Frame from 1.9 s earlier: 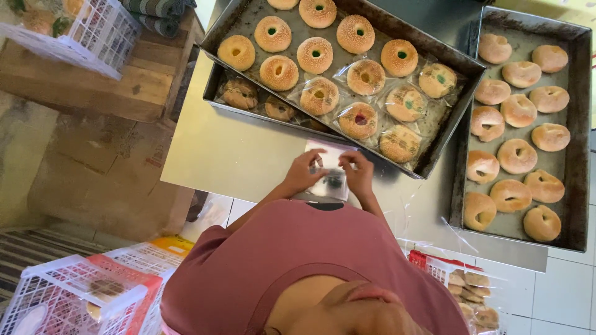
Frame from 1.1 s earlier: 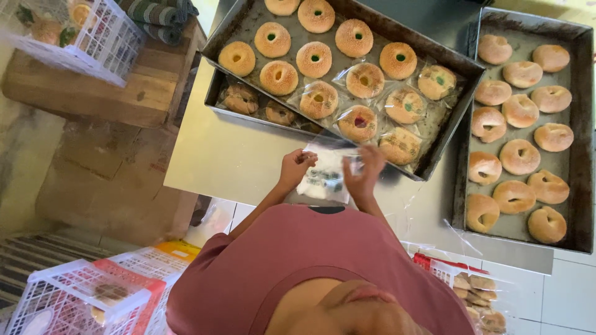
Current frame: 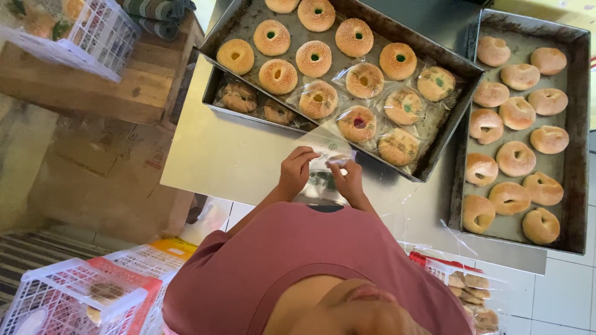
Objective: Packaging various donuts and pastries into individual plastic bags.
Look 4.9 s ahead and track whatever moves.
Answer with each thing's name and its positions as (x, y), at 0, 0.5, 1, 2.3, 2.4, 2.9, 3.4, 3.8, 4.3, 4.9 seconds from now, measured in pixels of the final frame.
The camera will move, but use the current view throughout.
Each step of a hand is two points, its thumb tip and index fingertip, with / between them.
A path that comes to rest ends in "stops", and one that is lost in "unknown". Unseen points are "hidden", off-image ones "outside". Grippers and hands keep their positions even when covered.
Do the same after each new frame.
sesame donut with green filling: (399, 61) (399, 61) (399, 61) (399, 61) (399, 61) (399, 61) (399, 61) (391, 50) (399, 54) (405, 109)
clear printed plastic bag: (326, 156) (330, 162) (339, 137) (324, 141) (318, 138) (285, 155) (288, 156) (279, 155) (269, 164) (296, 135)
left hand: (307, 158)/(316, 155) (309, 165)/(319, 160) (304, 154)/(311, 148) (307, 153)/(317, 141) (297, 155)/(306, 146) (277, 165)/(285, 154) (275, 166)/(283, 155) (266, 167)/(274, 154) (254, 173)/(262, 159) (265, 137)/(264, 119)
right hand: (334, 163)/(331, 162) (338, 164)/(332, 165) (329, 198)/(315, 178) (335, 167)/(327, 161) (358, 148)/(354, 141) (410, 39)/(413, 50) (405, 40)/(415, 49) (404, 28)/(416, 40) (408, 46)/(402, 49) (424, 103)/(412, 89)

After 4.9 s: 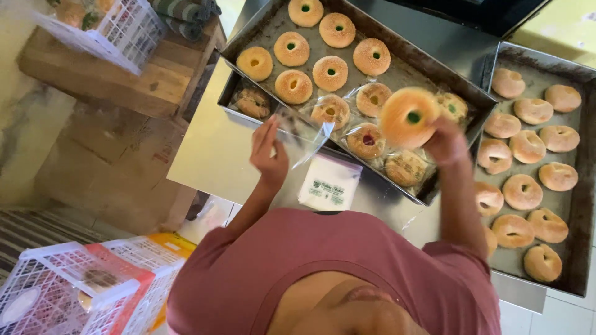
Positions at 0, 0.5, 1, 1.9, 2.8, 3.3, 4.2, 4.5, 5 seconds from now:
sesame donut with green filling: (410, 118) (330, 182) (327, 165) (342, 146) (343, 130) (346, 137) (326, 142) (334, 169) (338, 172)
clear printed plastic bag: (303, 138) (325, 123) (319, 124) (336, 124) (350, 135) (352, 141) (334, 146) (340, 167) (345, 166)
left hand: (273, 137)/(273, 119) (314, 135)/(319, 118) (312, 150)/(314, 139) (323, 155)/(333, 149) (340, 173)/(353, 168) (333, 155)/(345, 142) (328, 147)/(327, 129) (329, 154)/(336, 149) (324, 147)/(334, 143)
right hand: (432, 120)/(421, 105) (350, 171)/(334, 159) (354, 159)/(338, 152) (362, 155)/(351, 142) (358, 151)/(351, 143) (372, 145)/(361, 130) (376, 161)/(375, 158) (355, 163)/(354, 153) (378, 153)/(364, 150)

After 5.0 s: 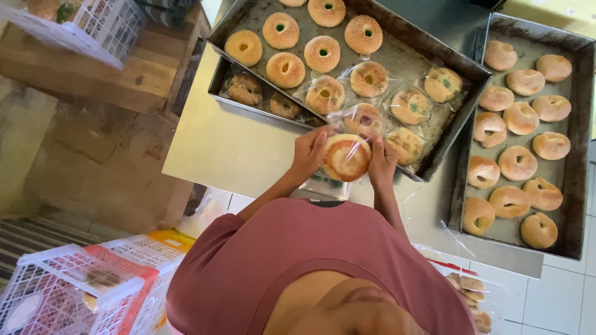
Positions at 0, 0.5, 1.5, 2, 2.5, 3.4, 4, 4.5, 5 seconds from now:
sesame donut with green filling: (346, 157) (344, 149) (347, 173) (354, 170) (351, 163) (335, 165) (340, 171) (345, 163) (346, 170)
clear printed plastic bag: (346, 152) (345, 145) (348, 169) (354, 166) (352, 161) (337, 163) (341, 167) (345, 162) (346, 169)
left hand: (325, 133)/(334, 129) (323, 124)/(329, 121) (345, 149)/(353, 132) (347, 152)/(355, 135) (337, 146)/(346, 136) (321, 143)/(331, 134) (321, 137)/(331, 129) (317, 134)/(328, 126) (311, 137)/(317, 142)
right hand: (378, 137)/(364, 135) (373, 128)/(382, 119) (359, 132)/(361, 129) (381, 126)/(375, 127) (420, 124)/(412, 127) (475, 134)/(469, 134) (368, 169)/(366, 136) (374, 152)/(369, 140) (383, 155)/(380, 155)

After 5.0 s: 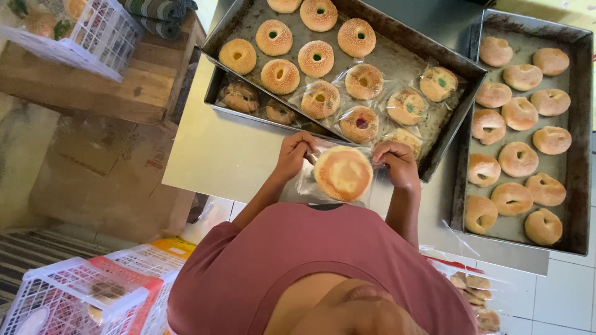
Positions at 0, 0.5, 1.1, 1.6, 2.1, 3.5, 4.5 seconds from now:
sesame donut with green filling: (343, 173) (341, 172) (334, 165) (371, 143) (397, 72) (389, 66) (389, 66)
clear printed plastic bag: (343, 172) (341, 171) (335, 164) (372, 143) (398, 74) (389, 66) (389, 66)
left hand: (307, 142)/(313, 146) (303, 148)/(308, 147) (310, 148)/(306, 148) (315, 157)/(316, 151) (319, 193)/(327, 183) (322, 189)/(322, 187) (322, 174)/(319, 171)
right hand: (379, 157)/(376, 157) (380, 154)/(373, 156) (365, 157)/(362, 151) (399, 142)/(395, 135) (421, 66)/(419, 66) (442, 195)/(443, 192) (383, 209)/(399, 183)

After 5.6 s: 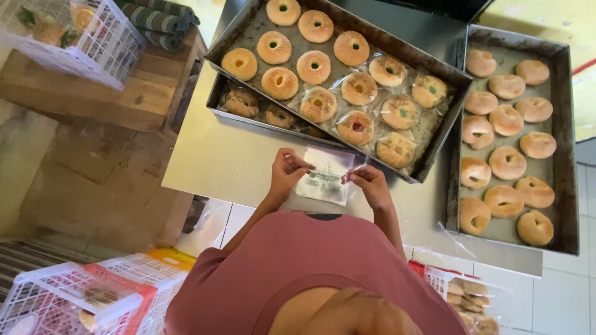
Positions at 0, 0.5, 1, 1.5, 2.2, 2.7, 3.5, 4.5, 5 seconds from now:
clear printed plastic bag: (328, 174) (323, 169) (322, 169) (320, 171) (317, 173) (314, 168) (262, 148) (239, 132) (240, 134)
left hand: (308, 170)/(298, 155) (304, 173)/(298, 155) (300, 167)/(297, 157) (299, 165)/(295, 153) (319, 172)/(313, 148) (297, 159)/(301, 158) (247, 153)/(255, 144) (224, 141)/(230, 132) (225, 148)/(228, 136)
right hand: (350, 178)/(348, 175) (345, 170)/(346, 168) (349, 158)/(345, 164) (347, 173)/(347, 156) (326, 183)/(323, 169) (325, 166)/(324, 162) (339, 88)/(343, 78) (361, 35)/(374, 39) (352, 30)/(360, 29)

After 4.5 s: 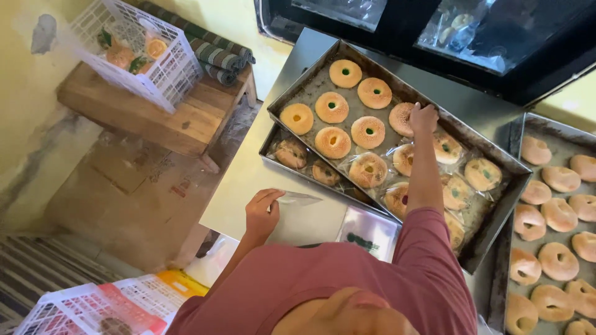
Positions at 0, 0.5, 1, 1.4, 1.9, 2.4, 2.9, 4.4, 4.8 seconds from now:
sesame donut with green filling: (404, 119) (405, 108) (413, 145) (342, 245) (327, 231) (333, 222) (333, 224) (331, 205) (332, 212)
clear printed plastic bag: (296, 200) (294, 200) (300, 206) (303, 208) (316, 208) (319, 206) (322, 209) (330, 198) (331, 206)
left hand: (273, 198)/(282, 192) (272, 204)/(278, 194) (281, 209)/(287, 192) (295, 210)/(301, 191) (314, 215)/(310, 193) (307, 215)/(316, 198) (308, 218)/(322, 202) (331, 230)/(346, 220) (325, 216)/(334, 196)
right hand: (416, 102)/(429, 107) (409, 97)/(417, 96) (437, 137)/(422, 128) (358, 217)/(332, 211) (347, 215)/(326, 205) (360, 223)/(341, 209) (347, 244)/(337, 211) (334, 215)/(341, 204) (337, 215)/(339, 213)

